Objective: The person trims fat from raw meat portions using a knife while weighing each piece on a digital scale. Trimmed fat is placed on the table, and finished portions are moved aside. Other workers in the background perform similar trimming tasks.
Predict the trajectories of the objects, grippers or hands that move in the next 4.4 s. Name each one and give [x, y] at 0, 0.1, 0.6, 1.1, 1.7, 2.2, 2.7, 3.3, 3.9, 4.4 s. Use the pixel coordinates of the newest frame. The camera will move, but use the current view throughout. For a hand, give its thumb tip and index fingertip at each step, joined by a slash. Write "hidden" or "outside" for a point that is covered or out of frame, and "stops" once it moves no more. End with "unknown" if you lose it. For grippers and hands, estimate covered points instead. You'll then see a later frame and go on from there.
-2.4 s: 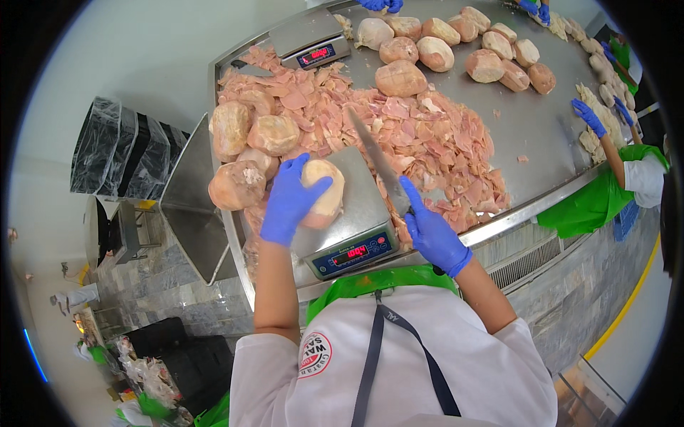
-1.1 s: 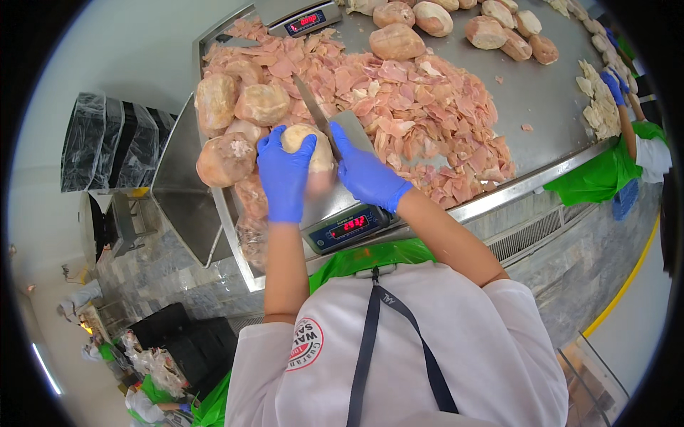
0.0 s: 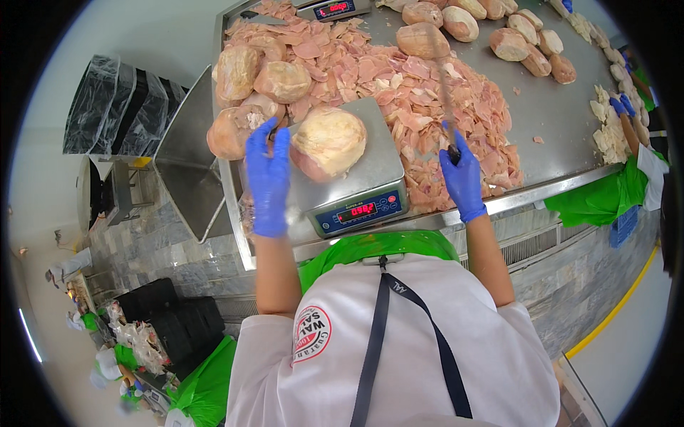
long knife with black handle: [448, 112] [425, 103] [389, 132] [379, 163] [344, 124] [339, 110] [358, 121] [387, 150] [395, 144] [370, 126]
round meat portion with pale fat: [328, 144] [332, 141] [339, 142] [350, 149] [347, 152] [348, 148] [351, 149] [349, 147] [338, 150] [337, 144]
left hand: [286, 132]/[277, 122] [313, 128]/[299, 118] [339, 129]/[302, 102] [372, 157]/[339, 111] [369, 149]/[344, 111] [365, 138]/[338, 106] [373, 150]/[330, 112] [370, 147]/[334, 111] [342, 129]/[328, 108] [353, 136]/[328, 106]
right hand: [443, 153]/[451, 122] [437, 154]/[442, 124] [416, 166]/[422, 140] [409, 189]/[418, 156] [382, 156]/[387, 133] [377, 139]/[376, 118] [388, 153]/[390, 126] [389, 162]/[406, 141] [407, 181]/[416, 130] [397, 181]/[385, 138]

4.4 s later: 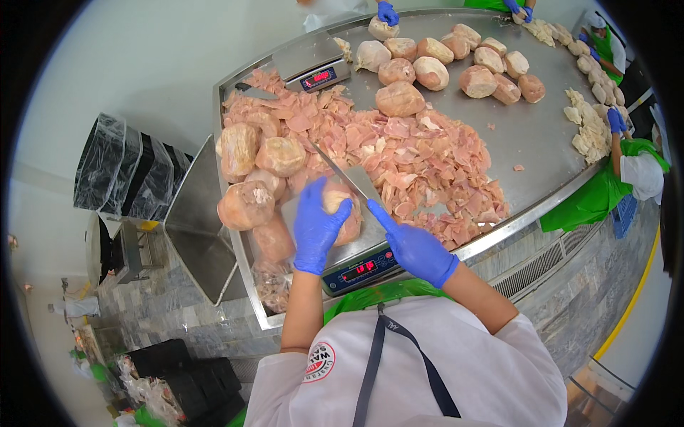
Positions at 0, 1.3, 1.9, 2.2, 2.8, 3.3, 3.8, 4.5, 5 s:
long knife with black handle: [360, 194] [355, 190] [395, 200] [389, 205] [392, 212] [391, 212] [384, 195] [374, 199] [373, 200]
left hand: [347, 204]/[323, 179] [353, 212]/[312, 181] [341, 211]/[312, 175] [344, 188]/[338, 177] [330, 200]/[308, 191] [333, 198]/[316, 188] [322, 195]/[315, 191] stops
right hand: [390, 239]/[374, 203] [381, 234]/[368, 193] [404, 229]/[397, 192] [402, 233]/[397, 195] [402, 239]/[398, 202] [400, 242]/[398, 203] [401, 239]/[400, 196] [394, 243]/[391, 200] [393, 244]/[389, 200]

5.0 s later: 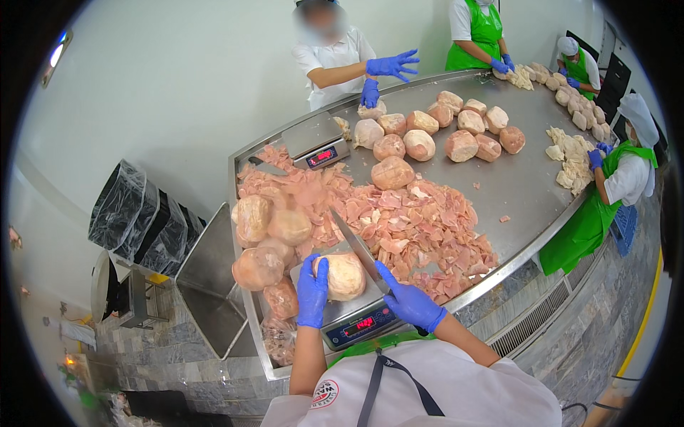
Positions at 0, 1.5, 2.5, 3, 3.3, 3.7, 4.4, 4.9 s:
long knife with black handle: [369, 263] [360, 254] [346, 249] [347, 255] [357, 270] [359, 252] [341, 256] [348, 259]
left hand: [325, 262]/[318, 257] [352, 272]/[326, 254] [346, 268]/[322, 248] [336, 256]/[319, 248] [330, 258]/[320, 251] [329, 253]/[317, 241] [335, 255]/[319, 248] [335, 255]/[319, 249]
right hand: [387, 300]/[383, 262] [396, 292]/[381, 259] [377, 280]/[355, 248] [368, 279]/[347, 248] [383, 302]/[364, 269] [377, 281]/[365, 245] [366, 286]/[347, 252] [367, 290]/[353, 253]

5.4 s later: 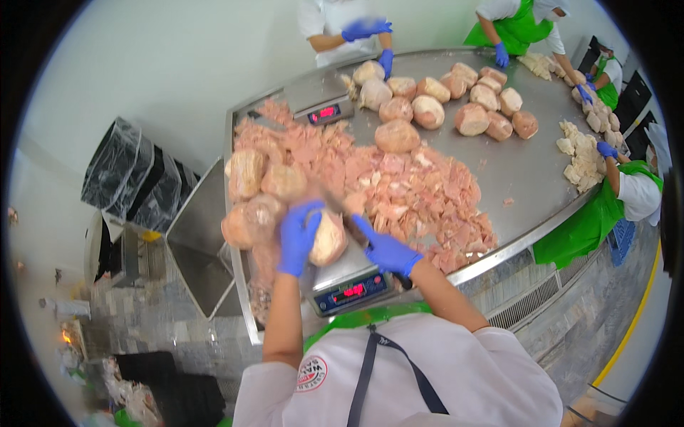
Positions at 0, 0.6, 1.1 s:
long knife with black handle: [351, 225] [336, 209] [398, 217]
left hand: [321, 214]/[315, 204] [323, 210]/[314, 205] [339, 217]/[315, 200]
right hand: [370, 250]/[360, 212] [355, 244]/[346, 212] [401, 244]/[403, 209]

